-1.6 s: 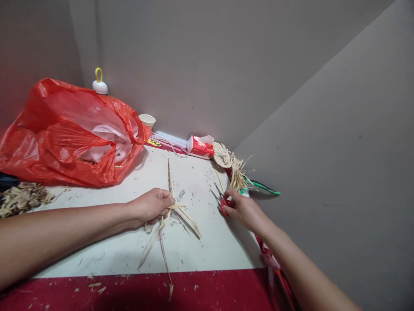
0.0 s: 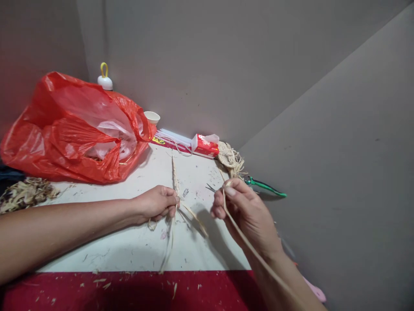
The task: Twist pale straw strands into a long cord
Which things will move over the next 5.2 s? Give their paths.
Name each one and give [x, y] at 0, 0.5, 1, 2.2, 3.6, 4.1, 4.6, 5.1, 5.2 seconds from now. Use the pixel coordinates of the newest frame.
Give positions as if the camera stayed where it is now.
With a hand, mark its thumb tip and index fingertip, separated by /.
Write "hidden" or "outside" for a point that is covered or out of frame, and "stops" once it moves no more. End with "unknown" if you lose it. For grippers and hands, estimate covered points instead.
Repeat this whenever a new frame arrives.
long thin straw strand: [254, 251] [215, 252] [199, 255] hidden hidden hidden hidden hidden hidden
left hand: [184, 198]/[177, 206] [183, 199]/[178, 206] [183, 198]/[178, 209] [183, 198]/[177, 210] [181, 213]/[182, 220] [175, 196]/[173, 206] [179, 203]/[178, 214] stops
right hand: [220, 189]/[222, 193] [187, 204]/[189, 210] [186, 205]/[187, 213] [179, 203]/[174, 204] [175, 205]/[187, 218] [179, 201]/[181, 212] [180, 204]/[183, 213] [180, 204]/[180, 217] [180, 205]/[180, 218]

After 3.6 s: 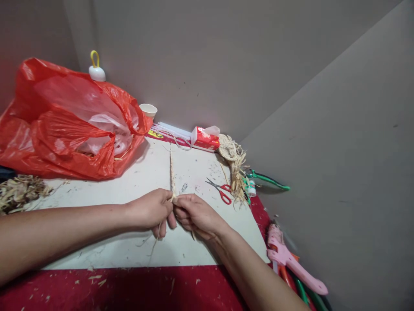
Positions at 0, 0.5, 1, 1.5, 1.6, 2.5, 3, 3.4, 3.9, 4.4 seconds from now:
left hand: [178, 209]/[179, 216] [171, 191]/[169, 202] [176, 198]/[175, 210] [178, 197]/[178, 211] [179, 198]/[178, 211] [184, 197]/[177, 209] [185, 194]/[180, 204] [183, 198]/[178, 206] stops
right hand: [172, 200]/[184, 214] [175, 197]/[178, 208] [177, 199]/[180, 209] [176, 199]/[177, 213] [177, 201]/[177, 214] [176, 215]/[172, 217] [200, 204]/[205, 228] [188, 207]/[191, 216] [262, 149]/[261, 151] [246, 146]/[248, 147]

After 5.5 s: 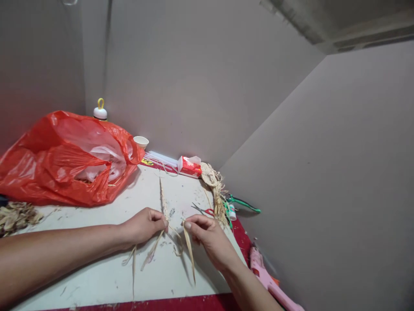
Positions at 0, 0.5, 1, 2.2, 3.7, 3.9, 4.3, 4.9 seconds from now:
red-handled scissors: [204, 212] [204, 212] [206, 215] [201, 226] [193, 231] [203, 227] [198, 223] [198, 223]
short pale straw strip: [190, 249] [167, 231] hidden hidden hidden hidden hidden hidden
right hand: [184, 223]/[185, 227] [168, 227]/[165, 236] [215, 218]/[212, 218] [205, 231]/[208, 240] [192, 237]/[199, 248] [203, 233]/[210, 236] [191, 233]/[187, 234] [166, 228]/[167, 233]

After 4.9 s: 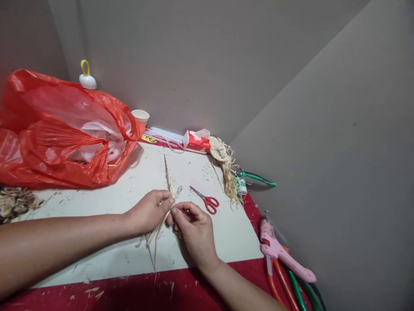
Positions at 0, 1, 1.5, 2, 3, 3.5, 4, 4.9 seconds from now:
braided pale straw cord: [171, 187] [173, 189] [174, 188] [172, 187] [172, 188] [174, 194] [176, 199] [175, 190]
left hand: [178, 201]/[174, 213] [180, 198]/[173, 212] [180, 200]/[175, 212] [177, 202]/[173, 212] [170, 208]/[166, 217] [171, 217]/[173, 221] [170, 199]/[170, 202] [176, 206]/[174, 218]
right hand: [172, 207]/[174, 212] [179, 205]/[178, 200] [180, 205]/[183, 209] [176, 206]/[174, 215] [175, 205]/[182, 219] [172, 208]/[181, 224] [177, 209]/[176, 214] [174, 208]/[175, 220]

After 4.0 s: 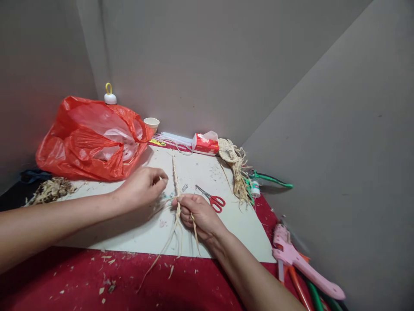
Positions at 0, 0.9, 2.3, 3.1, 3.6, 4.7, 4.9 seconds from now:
left hand: [169, 187]/[171, 192] [178, 198]/[176, 208] [180, 199]/[173, 204] [179, 201]/[172, 207] [183, 196]/[176, 205] [179, 199]/[175, 211] [178, 199]/[169, 206]
right hand: [177, 199]/[177, 203] [176, 199]/[177, 210] [180, 202]/[186, 209] [179, 204]/[181, 214] [172, 220]/[173, 214] [173, 202]/[177, 216] [172, 200]/[177, 214]

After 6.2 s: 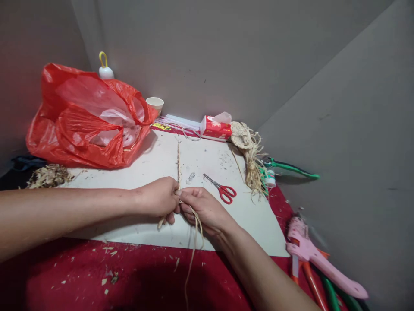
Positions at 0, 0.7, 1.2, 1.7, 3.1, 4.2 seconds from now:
left hand: [177, 207]/[181, 208] [178, 195]/[182, 181] [179, 199]/[180, 204] [176, 199]/[176, 206] [182, 192]/[173, 197] [187, 191]/[181, 200]
right hand: [176, 196]/[182, 208] [177, 191]/[188, 202] [175, 191]/[184, 205] [176, 192]/[185, 207] [182, 198]/[188, 206] [189, 197]/[193, 210]

